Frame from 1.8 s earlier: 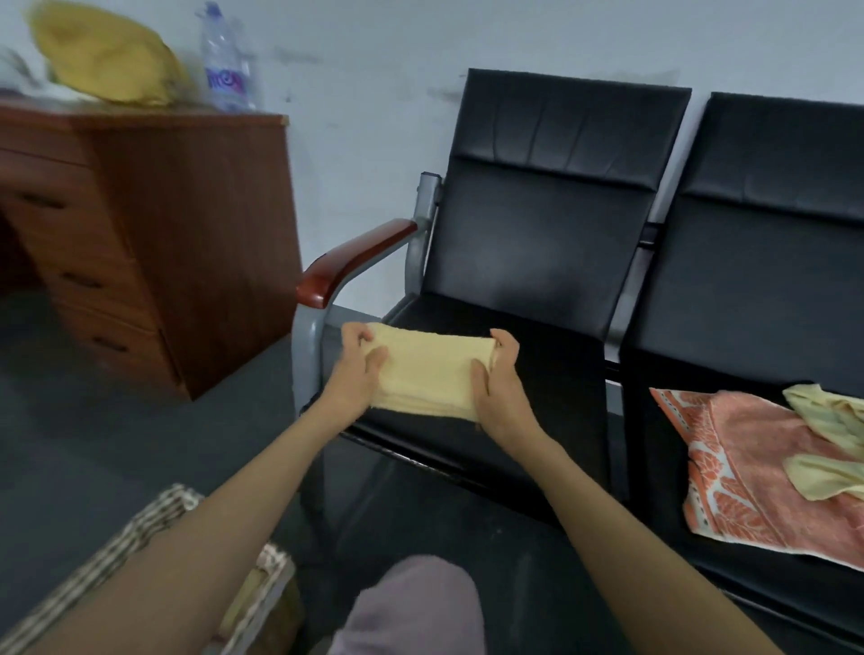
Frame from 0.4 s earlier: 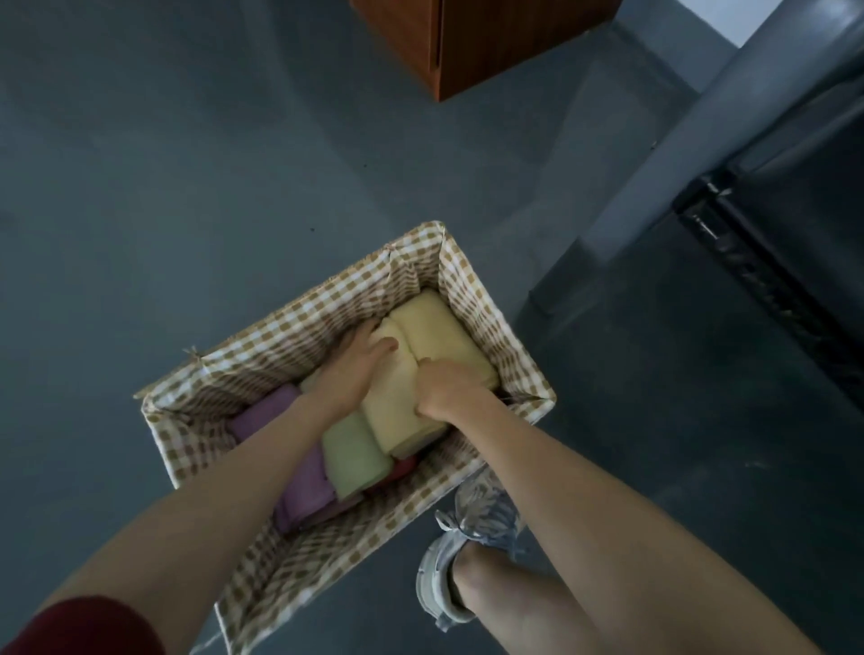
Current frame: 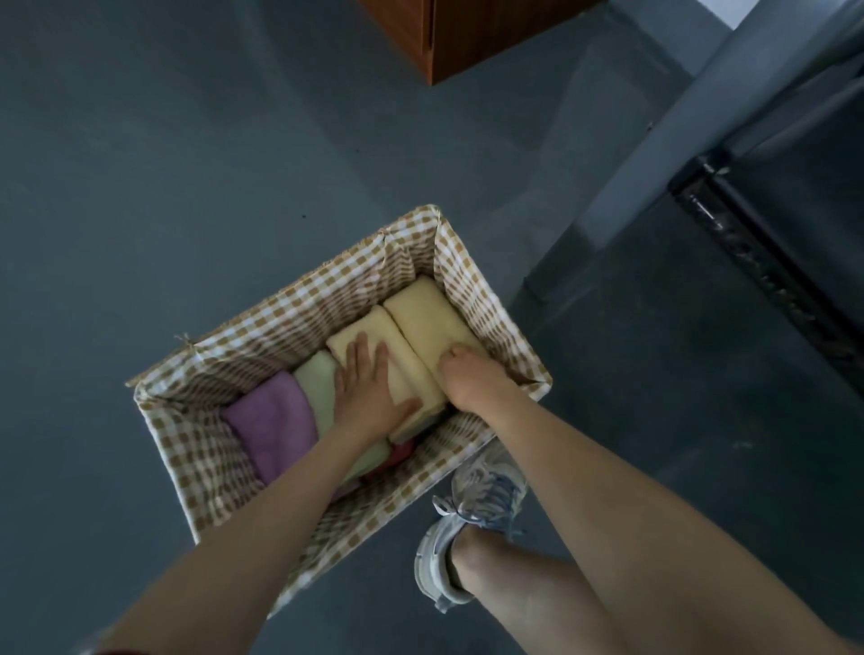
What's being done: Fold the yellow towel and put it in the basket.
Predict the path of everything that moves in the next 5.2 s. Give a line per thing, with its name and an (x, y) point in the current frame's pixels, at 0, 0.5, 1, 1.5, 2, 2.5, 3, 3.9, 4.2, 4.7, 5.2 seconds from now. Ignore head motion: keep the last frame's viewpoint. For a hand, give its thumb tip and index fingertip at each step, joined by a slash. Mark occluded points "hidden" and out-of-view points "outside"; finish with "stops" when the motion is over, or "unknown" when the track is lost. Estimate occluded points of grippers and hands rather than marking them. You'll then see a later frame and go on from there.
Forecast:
left hand: (420, 397)/(375, 339) (438, 396)/(418, 349) outside outside outside unknown
right hand: (458, 376)/(446, 364) (467, 358)/(456, 337) unknown

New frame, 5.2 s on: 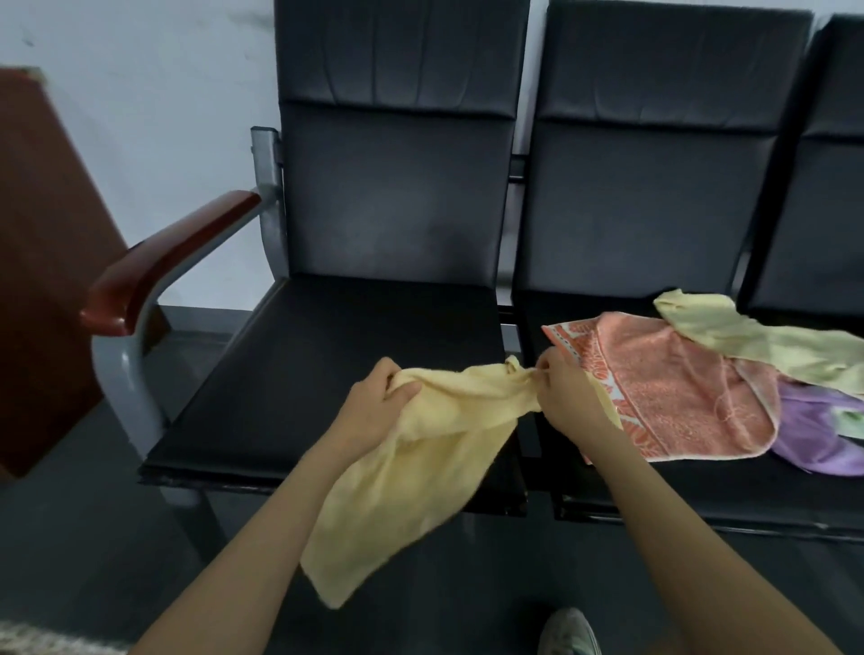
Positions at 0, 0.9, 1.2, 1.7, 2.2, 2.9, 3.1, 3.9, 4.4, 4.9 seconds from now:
yellow towel with red and orange stripes: (425, 446) (410, 458) (407, 466) (397, 463) (404, 468) (407, 439) (400, 448) (396, 446) (397, 452) (391, 438)
left hand: (416, 379)/(405, 386) (384, 413)/(390, 410) (363, 400)/(369, 387) (323, 406)/(329, 393) (309, 420)/(308, 418) (336, 354)/(322, 314) (344, 409)/(349, 390) (337, 376)/(335, 347) (326, 426)/(325, 424) (336, 408)/(338, 392)
right hand: (542, 367)/(538, 366) (419, 421)/(438, 389) (426, 413)/(434, 382) (428, 412)/(434, 384) (461, 397)/(472, 386) (485, 353)/(484, 335) (459, 403)/(457, 368) (468, 361)/(460, 334) (440, 417)/(441, 414) (437, 399)/(435, 392)

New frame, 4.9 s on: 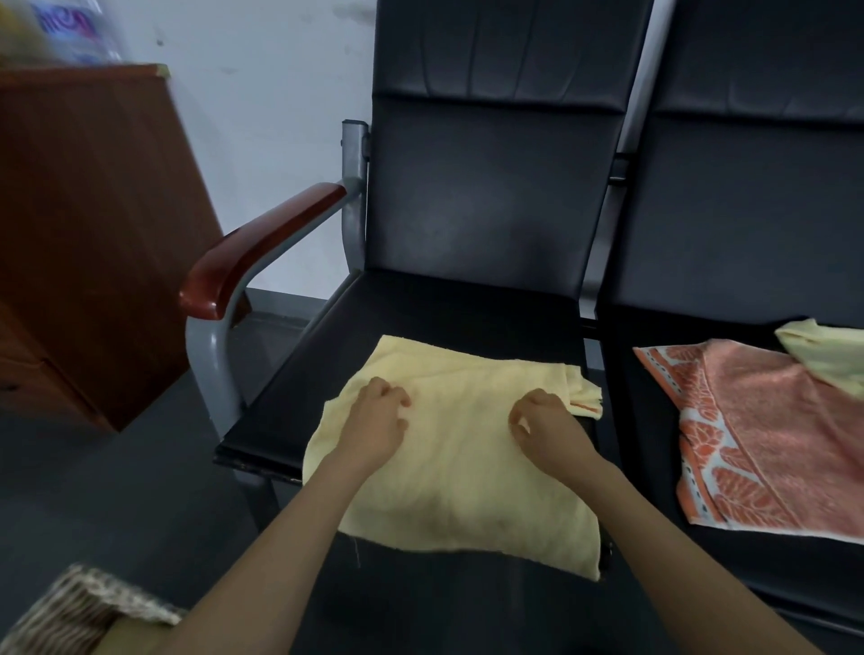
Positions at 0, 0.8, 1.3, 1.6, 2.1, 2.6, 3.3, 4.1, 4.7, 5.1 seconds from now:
yellow towel with red and orange stripes: (456, 452) (469, 432) (471, 439) (467, 440) (468, 430) (462, 430) (464, 399) (456, 400) (467, 371) (463, 358)
left hand: (405, 415)/(408, 398) (450, 437)/(432, 404) (421, 327)/(428, 323) (422, 326)/(423, 322) (429, 340)/(424, 330) (402, 334)/(404, 333) (434, 325)/(424, 300) (391, 453)/(385, 444) (410, 444)/(399, 435) (382, 399)/(383, 400)
right hand: (513, 420)/(510, 410) (515, 425)/(527, 429) (562, 343)/(554, 342) (546, 337)/(545, 337) (529, 340)/(523, 334) (536, 328)/(532, 327) (521, 334)/(521, 321) (545, 468)/(548, 446) (563, 459)/(556, 432) (579, 415)/(578, 416)

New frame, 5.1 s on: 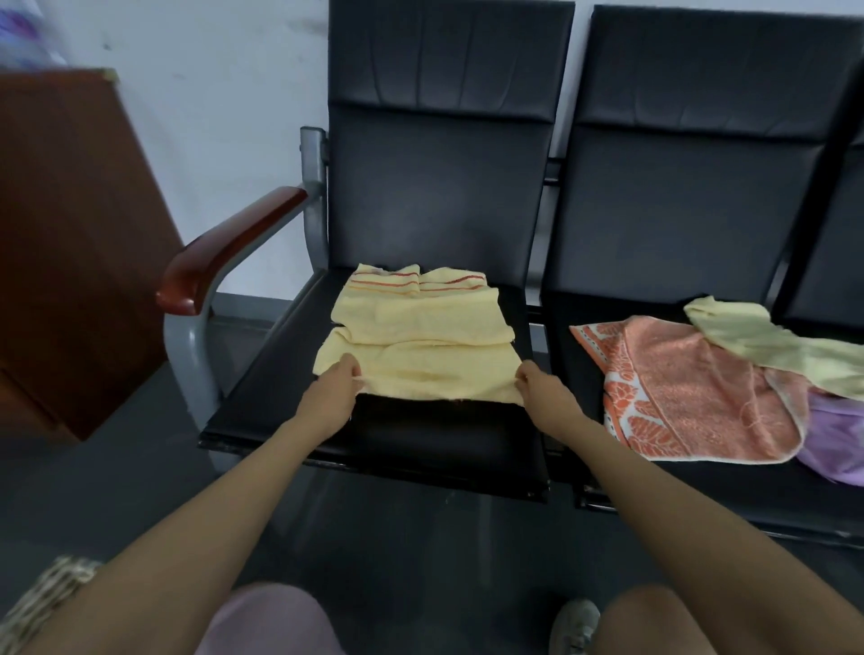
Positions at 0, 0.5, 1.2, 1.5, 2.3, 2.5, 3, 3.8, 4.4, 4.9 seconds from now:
yellow towel with red and orange stripes: (423, 338) (446, 286) (433, 432) (437, 411) (432, 432) (432, 433) (436, 437) (497, 391) (478, 347) (464, 378)
left hand: (353, 378)/(355, 378) (276, 221)/(318, 224) (329, 363)/(339, 347) (359, 296)/(356, 296) (349, 333)/(350, 334) (352, 339)/(349, 327) (339, 346)/(335, 347) (322, 244)/(270, 252) (304, 197)/(303, 211) (287, 201)/(282, 216)
right hand: (521, 380)/(521, 382) (629, 186)/(597, 199) (525, 356)/(514, 350) (512, 296)/(507, 298) (499, 342)/(499, 336) (499, 345)/(492, 331) (519, 355)/(515, 349) (727, 229)/(726, 240) (702, 216)/(694, 213) (682, 227)/(657, 224)

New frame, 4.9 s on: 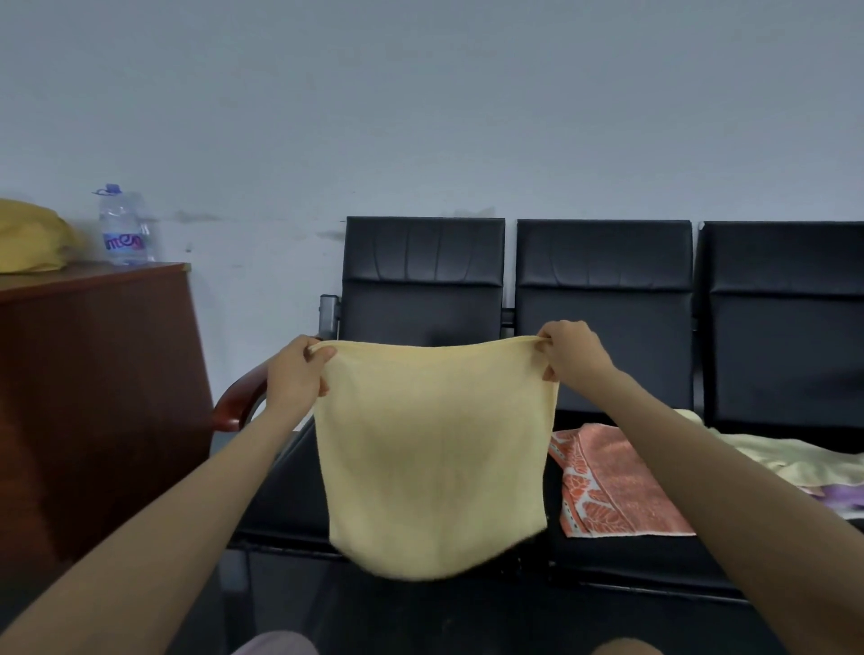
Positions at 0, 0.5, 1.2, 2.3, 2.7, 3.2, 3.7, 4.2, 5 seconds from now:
yellow towel with red and orange stripes: (435, 452) (423, 371) (419, 500) (417, 500) (417, 500) (418, 514) (399, 503) (410, 509) (409, 514)
left hand: (328, 346)/(325, 354) (326, 326)/(334, 330) (325, 465)/(330, 469) (396, 482)/(383, 464) (354, 501)/(351, 488) (337, 501)/(326, 512) (387, 452)/(401, 440) (427, 462)/(430, 460) (395, 497)/(389, 479)
right hand: (554, 350)/(542, 350) (520, 326)/(509, 325) (497, 467)/(506, 477) (435, 481)/(440, 462) (461, 501)/(470, 480) (444, 508)/(444, 486) (393, 491)/(385, 485) (445, 476)/(447, 486) (410, 484)/(410, 466)

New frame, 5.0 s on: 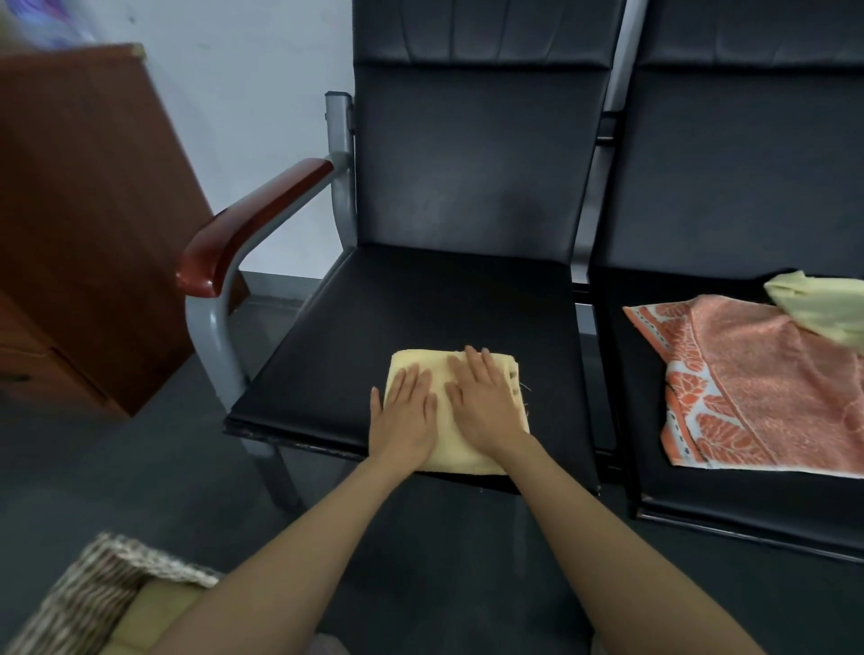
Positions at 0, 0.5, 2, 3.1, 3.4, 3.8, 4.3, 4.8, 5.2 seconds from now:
yellow towel with red and orange stripes: (450, 412) (454, 411) (525, 383) (500, 360) (384, 384) (158, 503) outside outside outside
left hand: (430, 393)/(423, 366) (419, 387)/(377, 384) (482, 387)/(473, 340) (440, 340)/(446, 335) (343, 370)/(343, 365) (115, 531)/(115, 489) outside outside outside
right hand: (451, 378)/(452, 351) (489, 392)/(534, 383) (562, 399)/(566, 343) (555, 347)/(565, 311) (441, 367)/(425, 353) (199, 486)/(189, 448) outside outside outside

